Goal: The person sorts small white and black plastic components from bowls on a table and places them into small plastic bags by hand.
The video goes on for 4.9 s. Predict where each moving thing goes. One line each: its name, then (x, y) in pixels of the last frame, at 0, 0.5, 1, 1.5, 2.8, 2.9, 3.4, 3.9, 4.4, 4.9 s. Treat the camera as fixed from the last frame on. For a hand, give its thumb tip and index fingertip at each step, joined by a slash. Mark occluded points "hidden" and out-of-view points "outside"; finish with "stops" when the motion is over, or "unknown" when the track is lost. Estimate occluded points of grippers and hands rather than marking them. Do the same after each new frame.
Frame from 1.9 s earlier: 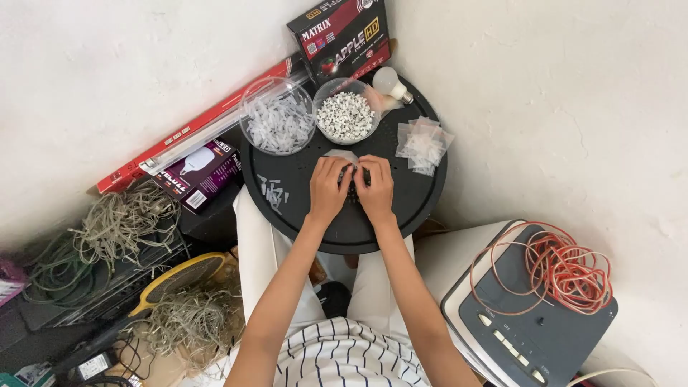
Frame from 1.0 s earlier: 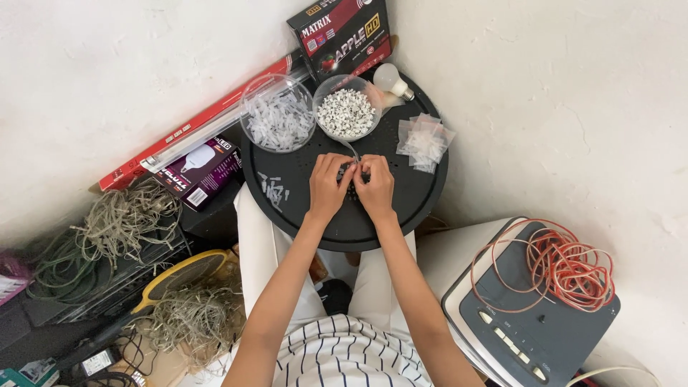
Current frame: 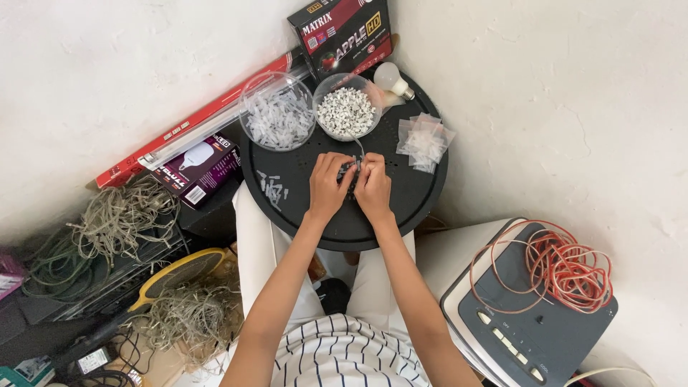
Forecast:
small clear zip bag: (359, 148) (359, 148) (362, 145) (362, 146) (360, 147) (359, 147) (355, 146) (347, 149) (330, 147) (339, 149)
left hand: (356, 164)/(354, 161) (357, 166)/(357, 163) (355, 165)/(357, 163) (353, 164)/(355, 161) (351, 169)/(351, 161) (349, 167)/(351, 163) (349, 161)/(350, 168) (348, 160)/(346, 175) (343, 161)/(342, 176) (315, 152)/(311, 142)
right hand: (365, 161)/(367, 176) (360, 163)/(361, 176) (358, 164)/(359, 173) (357, 166)/(360, 171) (356, 164)/(350, 163) (355, 163)/(350, 163) (356, 164)/(354, 166) (357, 163)/(356, 167) (347, 170)/(342, 163) (354, 161)/(346, 157)

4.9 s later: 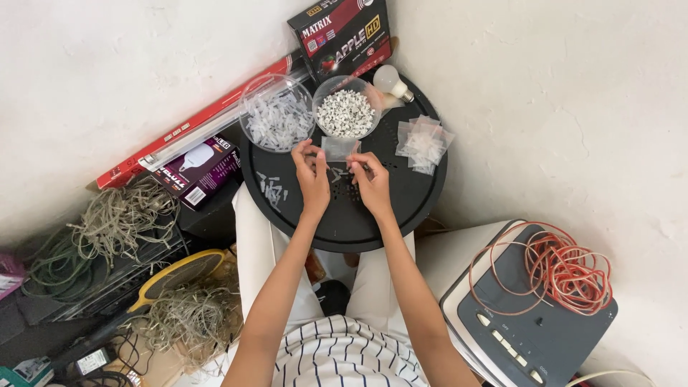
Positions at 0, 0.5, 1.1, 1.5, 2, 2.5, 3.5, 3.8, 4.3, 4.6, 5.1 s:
small clear zip bag: (340, 149) (340, 149) (341, 157) (342, 155) (315, 155) (328, 161) (338, 173) (342, 175) (343, 175) (343, 175) (334, 167)
left hand: (316, 152)/(312, 141) (321, 149)/(316, 143) (354, 161)/(347, 140) (355, 155)/(348, 137) (297, 142)/(317, 132) (317, 149)/(337, 143) (339, 160)/(356, 157) (346, 164)/(358, 162) (349, 166)/(354, 166) (348, 165)/(357, 166) (330, 151)/(347, 145)
right hand: (354, 161)/(346, 157) (356, 159)/(350, 156) (357, 159)/(345, 160) (362, 158)/(355, 144) (371, 160)/(367, 155) (370, 156)/(368, 153) (375, 155)/(375, 147) (367, 155)/(367, 151) (363, 158)/(362, 157) (361, 157)/(370, 152) (384, 147)/(374, 148)

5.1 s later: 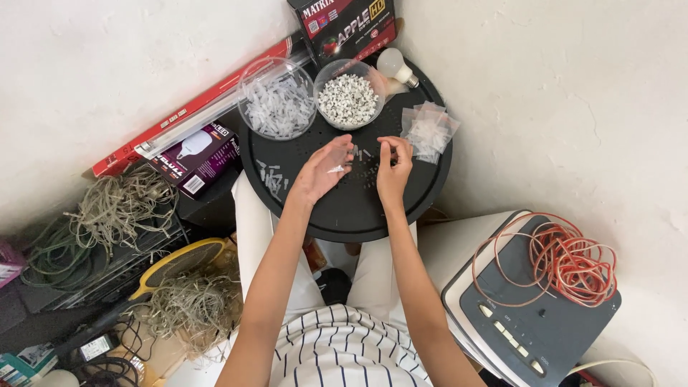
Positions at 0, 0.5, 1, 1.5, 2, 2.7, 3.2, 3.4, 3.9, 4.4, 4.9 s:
small clear zip bag: (334, 160) (339, 162) (345, 167) (329, 159) (321, 147) (349, 167) (321, 150) (323, 151) (341, 163) (340, 165) (321, 151)
left hand: (331, 144)/(348, 138) (333, 148)/(350, 140) (347, 156)/(362, 149) (311, 148)/(335, 131) (304, 137)/(319, 121) (350, 159)/(364, 151) (304, 139)/(323, 126) (307, 139)/(326, 126) (337, 148)/(353, 139) (340, 151)/(355, 143) (303, 139)/(323, 127)
right hand: (386, 140)/(376, 140) (371, 147)/(369, 152) (366, 154)/(371, 153) (384, 148)/(380, 142) (361, 158)/(364, 154) (366, 149)/(360, 151) (359, 153)/(359, 144) (359, 153)/(359, 146) (369, 150)/(371, 148) (379, 148)/(367, 140) (358, 154)/(358, 148)

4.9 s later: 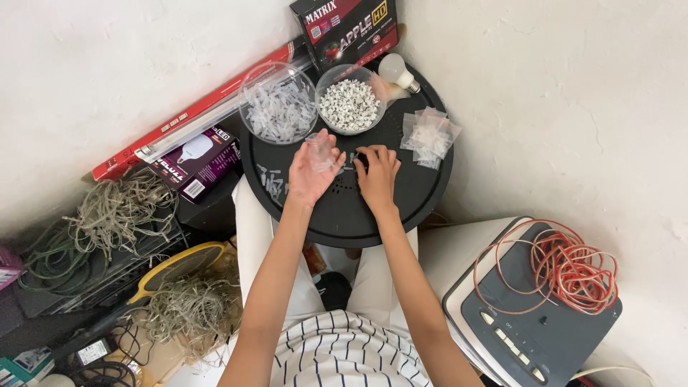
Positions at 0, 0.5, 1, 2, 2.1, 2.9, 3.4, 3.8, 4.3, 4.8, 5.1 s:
small clear zip bag: (319, 154) (343, 171) (311, 150) (332, 159) (314, 154) (341, 172) (304, 155) (310, 150) (336, 168) (334, 165) (306, 149)
small translucent plastic piece: hidden hidden (349, 169) (349, 169) (349, 169) (362, 153) hidden hidden hidden hidden hidden
small translucent plastic piece: hidden hidden (341, 165) (341, 165) (341, 165) (341, 165) (341, 165) (339, 162) (364, 146) hidden hidden
left hand: (302, 142)/(322, 130) (347, 156)/(359, 154) (293, 140)/(308, 131) (319, 148)/(341, 136) (290, 146)/(313, 130) (342, 160)/(356, 153) (279, 149)/(298, 133) (288, 142)/(308, 127) (334, 154)/(350, 146) (332, 153)/(350, 143) (283, 143)/(300, 127)
right hand: (357, 157)/(357, 151) (372, 152)/(369, 148) (356, 156)/(352, 145) (379, 151)/(375, 144) (372, 149)/(370, 143) (371, 155)/(365, 153) (375, 152)/(370, 143) (340, 163)/(337, 161) (369, 149)/(367, 150) (374, 151)/(372, 144) (345, 163)/(341, 165)

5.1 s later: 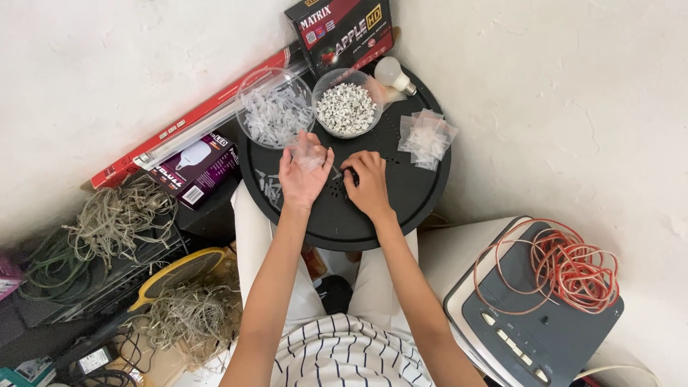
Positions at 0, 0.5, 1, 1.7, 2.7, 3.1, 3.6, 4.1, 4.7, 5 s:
small clear zip bag: (306, 154) (312, 154) (319, 154) (305, 155) (341, 173) (323, 161) (331, 161) (342, 166) (346, 165) (347, 169)
small translucent plastic piece: (335, 176) (337, 173) (351, 158) hidden hidden hidden hidden hidden hidden hidden
small translucent plastic piece: (335, 170) (335, 170) (335, 170) (335, 170) (354, 154) hidden hidden hidden hidden hidden
left hand: (283, 148)/(300, 132) (290, 143)/(307, 128) (304, 142)/(320, 131) (282, 148)/(302, 132) (342, 161)/(356, 154) (306, 147)/(330, 137) (321, 146)/(340, 140) (339, 152)/(352, 158) (344, 156)/(348, 162) (340, 154)/(346, 156)
right hand: (345, 167)/(341, 169) (340, 172)/(338, 175) (354, 158)/(353, 158) (352, 157)/(353, 145) (361, 157)/(352, 152) (372, 156)/(366, 147) (339, 167)/(346, 165) (348, 160)/(346, 161) (349, 161)/(350, 158) (352, 158)/(350, 156)

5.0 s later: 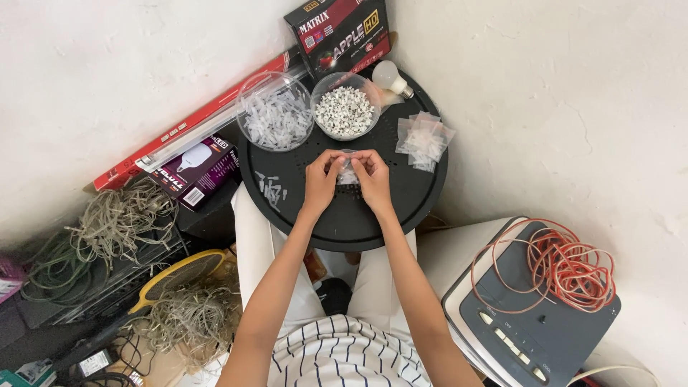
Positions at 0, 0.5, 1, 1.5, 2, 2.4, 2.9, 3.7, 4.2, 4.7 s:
small clear zip bag: (347, 169) (351, 170) (352, 170) (352, 169) (353, 168) (352, 168) (404, 150) (434, 154) (438, 160) (430, 160)
left hand: (340, 155)/(347, 156) (342, 156)/(352, 156) (348, 161)/(353, 159) (346, 157)/(353, 160) (345, 157)/(350, 157) (343, 157)/(349, 159) (393, 162)/(393, 163) (427, 162)/(421, 157) (426, 166)/(427, 157) (405, 183)/(398, 144)
right hand: (352, 158)/(351, 157) (361, 155)/(357, 158) (356, 158)/(353, 158) (358, 156)/(355, 156) (361, 154)/(356, 155) (361, 156)/(356, 159) (415, 155)/(416, 151) (429, 163)/(442, 161) (430, 162)/(438, 159) (400, 156)/(395, 159)

